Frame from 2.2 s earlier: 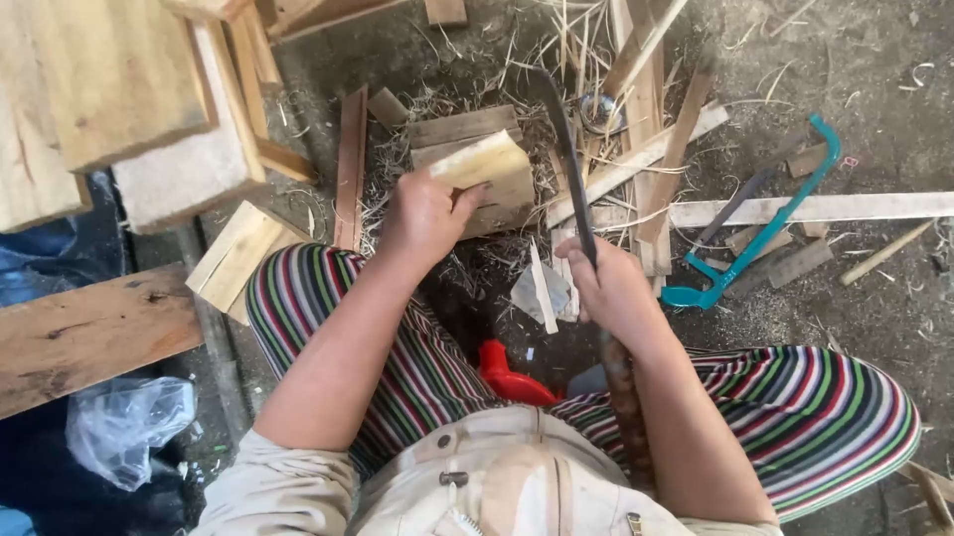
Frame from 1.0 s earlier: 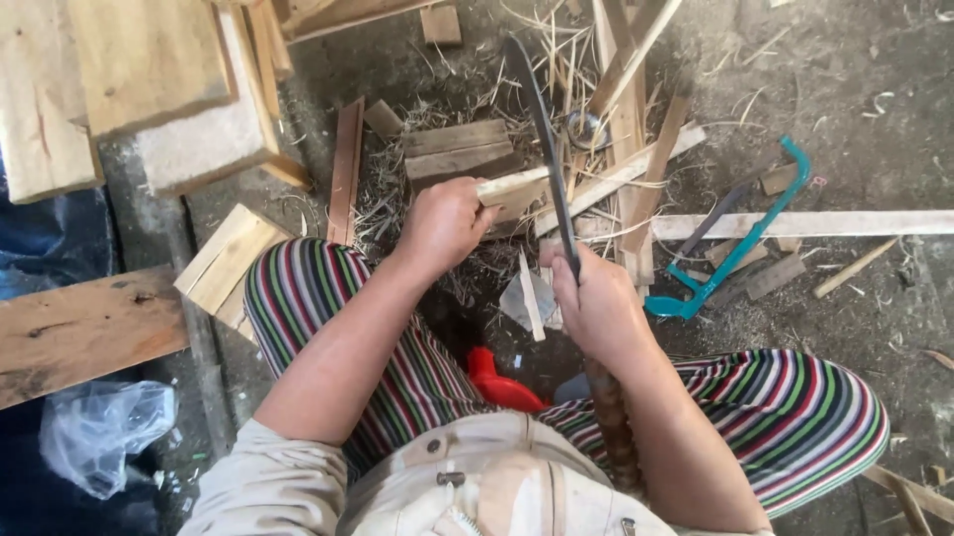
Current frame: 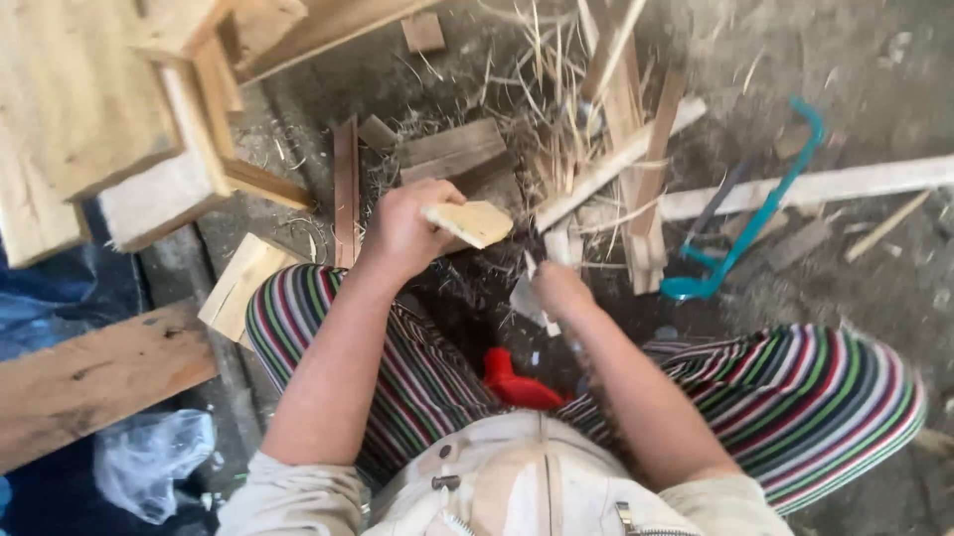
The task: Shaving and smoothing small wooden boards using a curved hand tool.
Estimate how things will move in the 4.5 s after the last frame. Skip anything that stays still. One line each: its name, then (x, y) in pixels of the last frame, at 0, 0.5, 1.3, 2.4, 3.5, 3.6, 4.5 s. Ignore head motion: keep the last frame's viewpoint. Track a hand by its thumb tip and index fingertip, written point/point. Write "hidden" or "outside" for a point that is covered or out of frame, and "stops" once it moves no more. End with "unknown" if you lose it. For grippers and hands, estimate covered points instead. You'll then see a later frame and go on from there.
pale wooden board: (474, 223) (472, 189) (462, 197) (455, 189) (452, 181) stops
curved billhook with wooden handle: (543, 275) (553, 268) (556, 245) (569, 253) (548, 279) (534, 261) (527, 271)
left hand: (460, 226)/(462, 211) (467, 202)/(453, 203) (449, 211)/(441, 209) (448, 210)/(433, 183) (453, 199)/(430, 188) (454, 200)/(437, 194) (436, 189)/(439, 173)
right hand: (537, 285)/(539, 287) (528, 277)/(528, 289) (545, 239)/(526, 250) (550, 257)/(533, 253) (532, 291)/(512, 288) (528, 254)/(521, 260) (520, 285)/(519, 277)

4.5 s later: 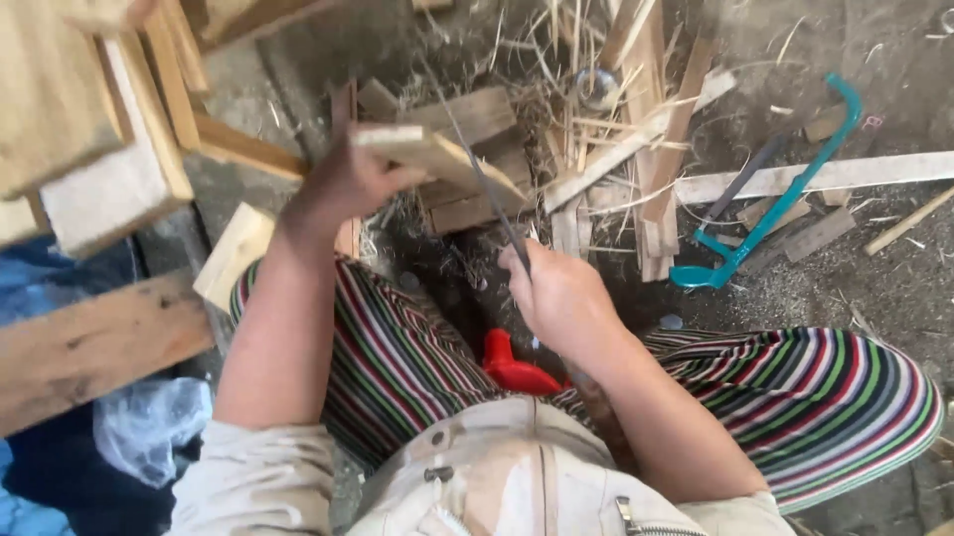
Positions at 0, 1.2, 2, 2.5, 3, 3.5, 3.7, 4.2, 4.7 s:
pale wooden board: (440, 158) (426, 158) (430, 156) (437, 181) stops
curved billhook with wooden handle: (523, 256) (525, 245) (555, 234) (523, 244) (527, 240) (524, 244) (519, 246) (516, 240) (527, 276)
left hand: (427, 168)/(430, 151) (425, 171)/(418, 170) (427, 167)/(405, 165) (446, 202)/(428, 198) (442, 210)/(437, 193) (434, 213)/(417, 205) (435, 215)/(421, 206) (428, 207)/(416, 197) (432, 200)/(417, 199)
right hand: (515, 271)/(514, 262) (510, 245)/(493, 257) (547, 239)/(531, 242) (514, 249)/(503, 253) (519, 237)/(506, 243) (515, 249)/(506, 254) (511, 252)/(500, 258) (507, 251)/(507, 263) (517, 282)/(507, 286)

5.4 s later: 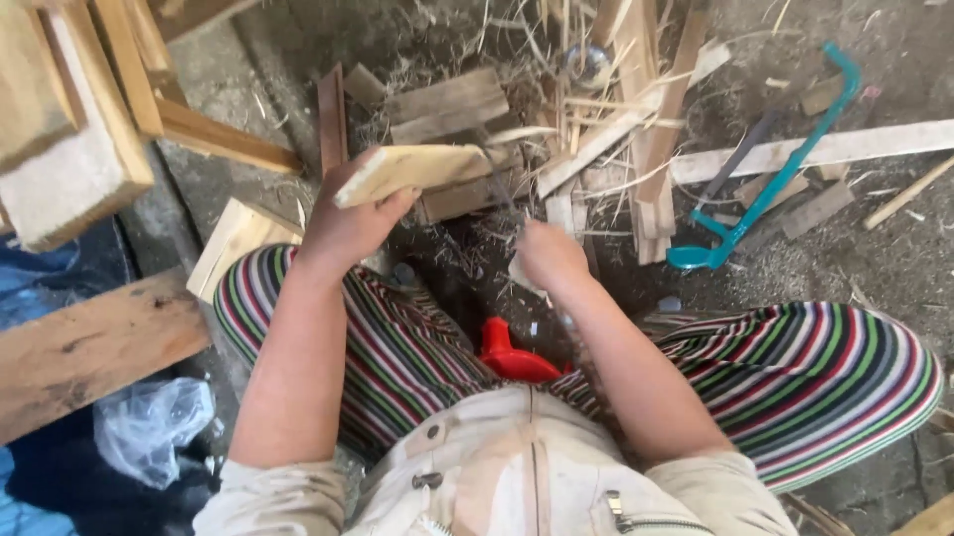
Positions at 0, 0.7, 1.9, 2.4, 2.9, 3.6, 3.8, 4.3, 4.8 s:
pale wooden board: (420, 170) (416, 173) (412, 164) (418, 169) (417, 170) (420, 165) (422, 170) (409, 169) (408, 147)
curved billhook with wooden handle: (529, 246) (510, 256) (509, 248) (502, 243) (505, 256) (524, 268) (520, 242) stops
left hand: (414, 190)/(405, 163) (420, 204)/(380, 148) (419, 173)/(365, 144) (432, 189)/(372, 143) (432, 182)/(372, 141) (433, 177)/(380, 136) (438, 194)/(386, 142) (416, 175)/(368, 140) (386, 145)/(359, 147)
right hand: (522, 248)/(531, 247) (501, 259)/(497, 266) (498, 253)/(482, 270) (498, 252)/(499, 254) (498, 269)/(514, 268) (511, 277)/(515, 272) (519, 249)/(525, 254) (522, 260)/(526, 258) (515, 246)/(505, 253)

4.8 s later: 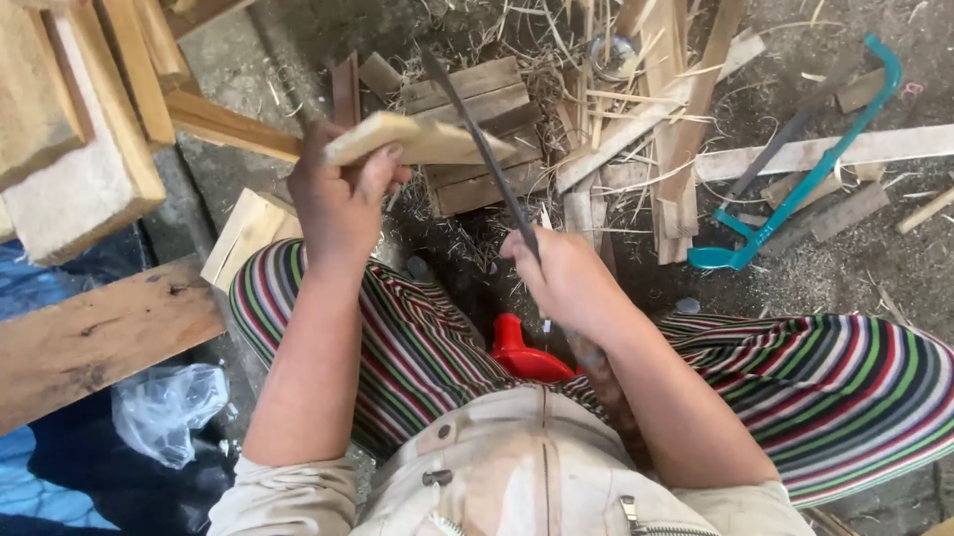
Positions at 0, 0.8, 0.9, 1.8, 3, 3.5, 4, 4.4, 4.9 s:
pale wooden board: (417, 143) (416, 151) (409, 150) (437, 141) (436, 127) (504, 149) (523, 155) stops
curved billhook with wooden handle: (532, 246) (532, 232) (533, 237) (544, 228) (579, 224) (570, 220) (555, 205) (543, 217) (541, 229)
left hand: (395, 141)/(368, 142) (390, 156)/(377, 158) (388, 156)/(375, 159) (426, 160)/(378, 90) (442, 148)/(428, 156) (475, 174)/(467, 166) (491, 194)/(477, 176) (488, 187)/(480, 178) (487, 179)/(487, 174)
right hand: (524, 246)/(513, 253) (526, 241)/(522, 247) (525, 241)/(511, 250) (529, 232)/(517, 229) (571, 252)/(560, 253) (535, 230)/(543, 201) (523, 197)/(509, 216) (519, 213)/(518, 236) (518, 215)/(511, 236)

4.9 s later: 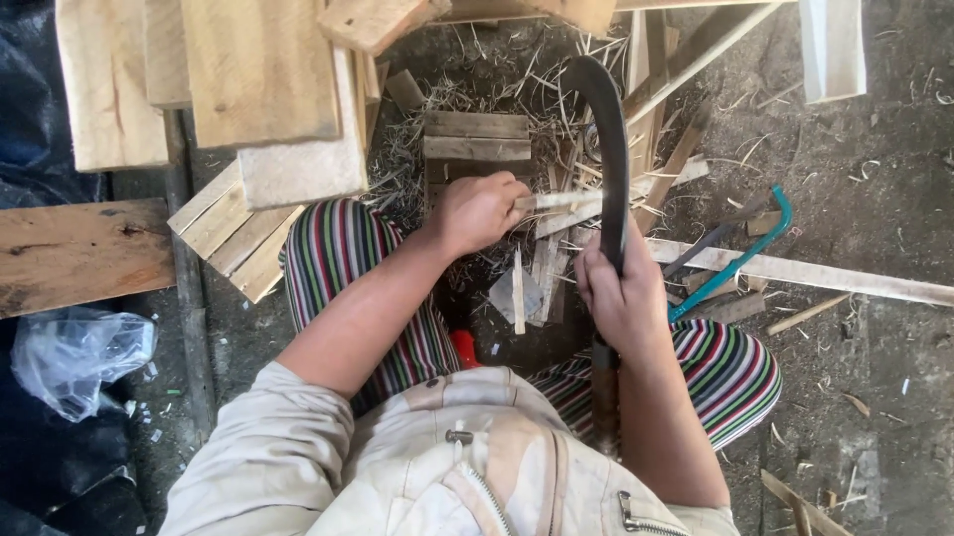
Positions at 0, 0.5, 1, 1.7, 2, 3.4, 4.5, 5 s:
pale wooden board: (559, 201) (571, 217) (568, 229) (548, 211) (545, 210) (502, 168) (496, 179) (497, 178)
curved billhook with wooden handle: (611, 265) (625, 285) (626, 298) (600, 268) (601, 269) (602, 258) (594, 267) (601, 268)
left hand: (521, 206)/(520, 201) (532, 221)/(530, 210) (536, 221)/(540, 207) (521, 219)/(521, 204) (515, 210)/(518, 200) (503, 176)/(466, 189) (493, 188)/(472, 193) (495, 188)/(473, 195)
right hand: (594, 249)/(584, 263) (602, 271)/(595, 280) (596, 284)/(587, 298) (581, 265)/(567, 256) (580, 259)/(576, 236) (587, 246)/(566, 235) (576, 257)/(550, 254) (580, 253)/(555, 250)

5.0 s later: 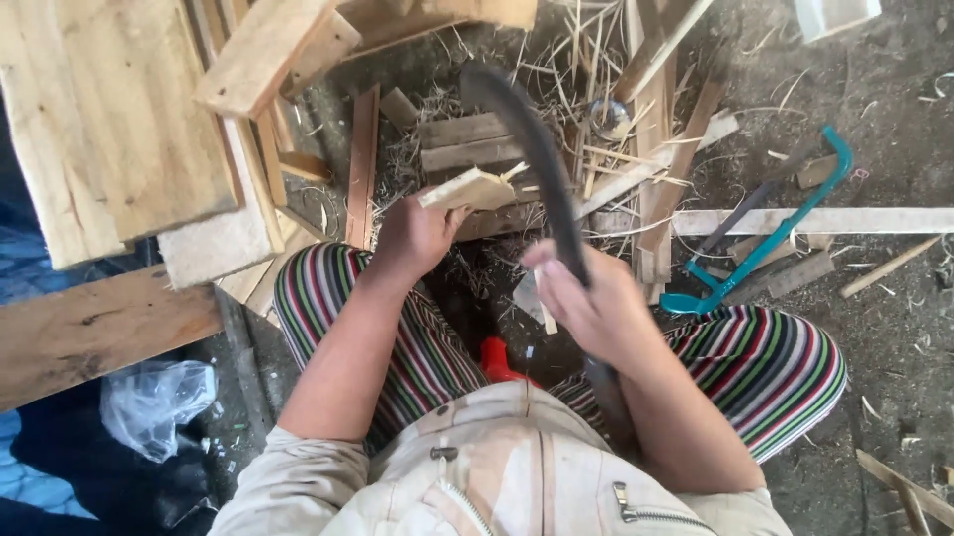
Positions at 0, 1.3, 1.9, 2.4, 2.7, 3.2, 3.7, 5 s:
pale wooden board: (471, 191) (436, 183) (491, 270) (510, 266) (472, 240) (460, 160) (460, 218) (486, 231)
curved billhook with wooden handle: (575, 271) (542, 243) (557, 251) (589, 247) (616, 234) (563, 250) (563, 248) (577, 293)
left hand: (469, 201)/(452, 211) (448, 197)/(436, 199) (487, 297)/(475, 254) (494, 335)/(500, 331) (472, 247)/(486, 227) (467, 173)/(449, 183) (443, 215)/(459, 204) (332, 219)/(337, 216)
right hand: (551, 259)/(526, 259) (526, 227)/(516, 225) (536, 226)/(525, 226) (571, 217)/(561, 206) (605, 204)/(587, 193) (545, 241)/(543, 250) (542, 232)/(548, 247) (639, 214)/(623, 213)

